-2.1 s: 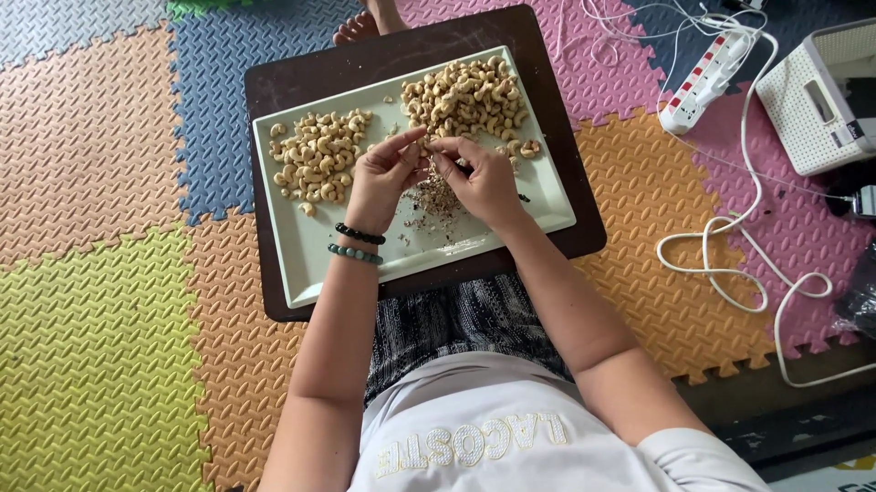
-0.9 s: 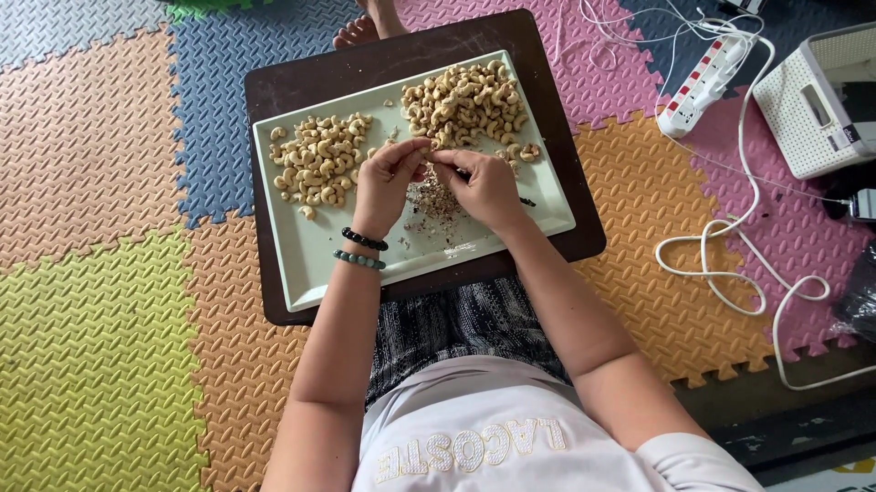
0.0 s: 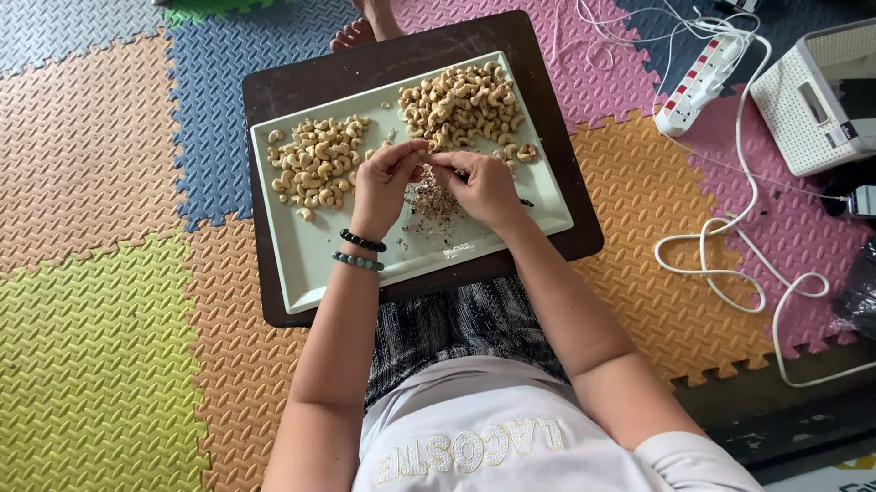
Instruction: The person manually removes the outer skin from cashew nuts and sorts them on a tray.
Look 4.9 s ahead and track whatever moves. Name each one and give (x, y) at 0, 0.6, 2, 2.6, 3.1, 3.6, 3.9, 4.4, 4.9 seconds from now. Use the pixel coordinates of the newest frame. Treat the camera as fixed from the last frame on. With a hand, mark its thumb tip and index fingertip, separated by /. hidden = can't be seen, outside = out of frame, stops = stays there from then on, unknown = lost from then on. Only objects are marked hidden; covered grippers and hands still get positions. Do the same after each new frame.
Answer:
small black-handled peeling knife: (461, 174) (463, 167) (466, 169) (469, 166) (462, 171) (468, 165) (472, 163) (510, 142) (456, 154)
left hand: (413, 155)/(421, 143) (414, 155)/(419, 141) (426, 159)/(419, 138) (426, 158)/(420, 137) (424, 156)/(418, 140) (428, 159)/(414, 141) (429, 157)/(412, 142) (367, 140)/(341, 122) (418, 155)/(418, 130)
right hand: (428, 172)/(427, 162) (437, 160)/(430, 156) (436, 159)/(432, 147) (448, 150)/(443, 138) (437, 161)/(433, 153) (449, 147)/(441, 134) (447, 148)/(445, 137) (488, 155)/(498, 112) (428, 152)/(432, 106)

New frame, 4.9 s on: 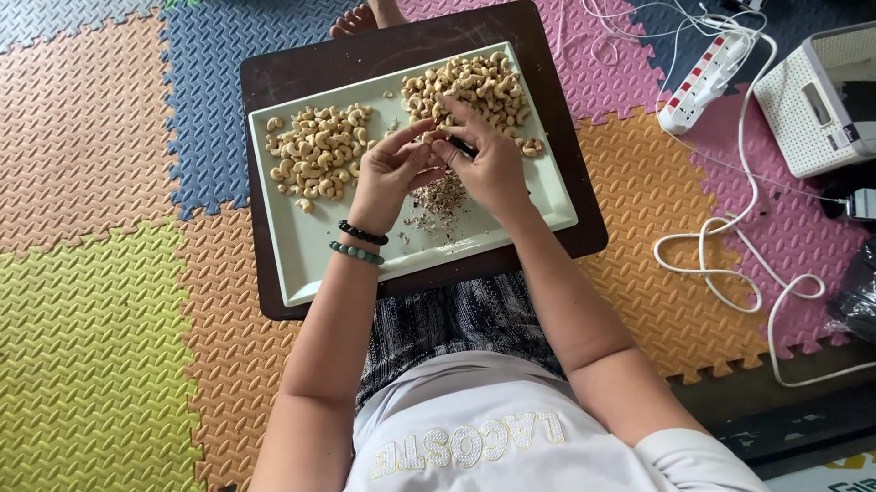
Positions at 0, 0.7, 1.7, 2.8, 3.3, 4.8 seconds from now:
small black-handled peeling knife: (463, 146) (463, 162) stops
right hand: (434, 144)/(440, 96) (433, 155)/(428, 136) (446, 143)/(441, 131) (440, 150)/(436, 144) stops

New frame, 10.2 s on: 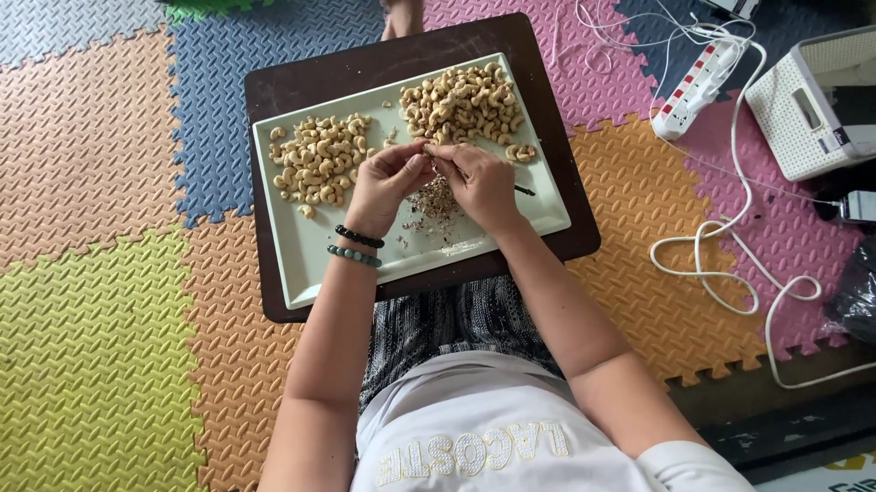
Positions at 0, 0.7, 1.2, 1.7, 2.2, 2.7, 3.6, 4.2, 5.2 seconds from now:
right hand: (435, 159)/(429, 154) (436, 156)/(428, 145) (436, 158)/(432, 143) (430, 160)/(427, 154) (430, 156)/(428, 145) (435, 149)/(428, 145) (433, 151)/(428, 145) (441, 146)/(436, 134) (438, 157)/(435, 147)

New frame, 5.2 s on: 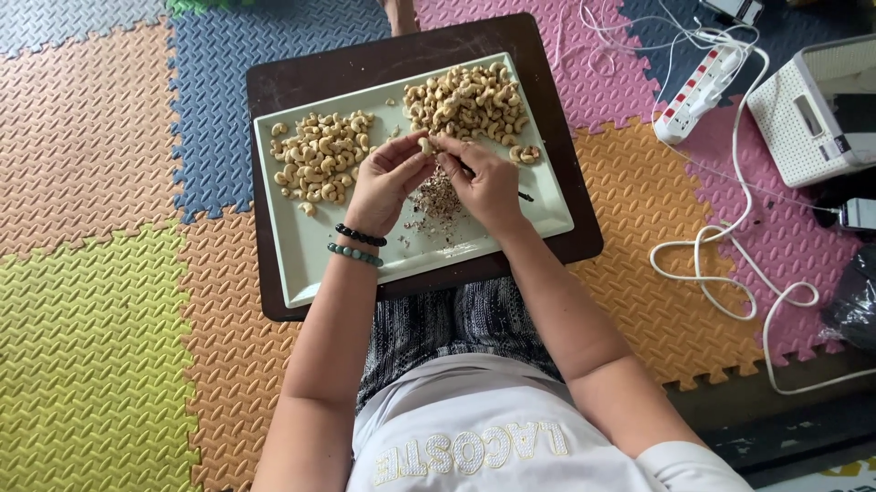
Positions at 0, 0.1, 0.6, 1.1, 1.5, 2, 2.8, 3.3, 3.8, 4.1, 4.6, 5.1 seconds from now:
left hand: (424, 155)/(422, 133) (425, 156)/(423, 135) (428, 159)/(424, 136) (425, 159)/(421, 133) (425, 159)/(421, 137) (415, 147)/(418, 135) (416, 146)/(420, 134) (411, 143)/(417, 129) (414, 148)/(421, 137) stops

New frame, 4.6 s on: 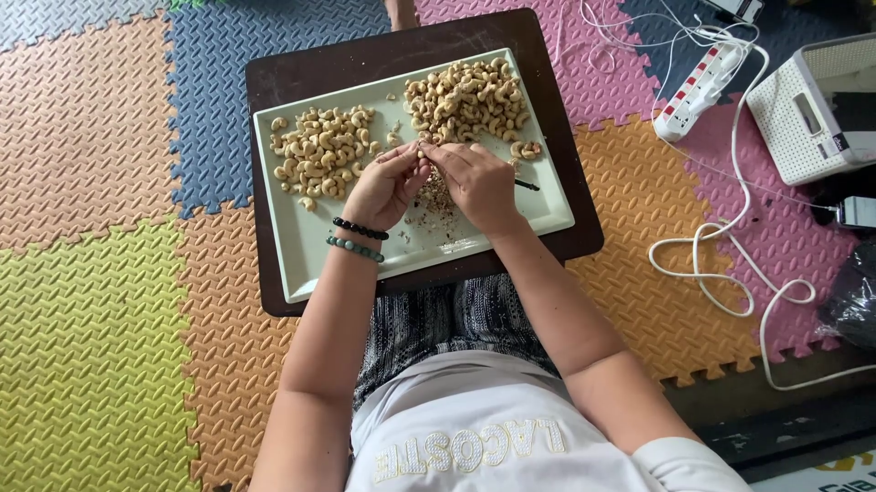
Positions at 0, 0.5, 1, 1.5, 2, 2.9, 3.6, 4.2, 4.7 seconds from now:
left hand: (411, 149)/(422, 145) (415, 149)/(420, 132) (421, 146)/(415, 117) (426, 155)/(417, 129) (428, 155)/(416, 132) stops
right hand: (437, 160)/(427, 151) (436, 153)/(436, 135) (437, 149)/(436, 129) (436, 155)/(437, 138) (432, 154)/(427, 146) (434, 156)/(433, 135) stops

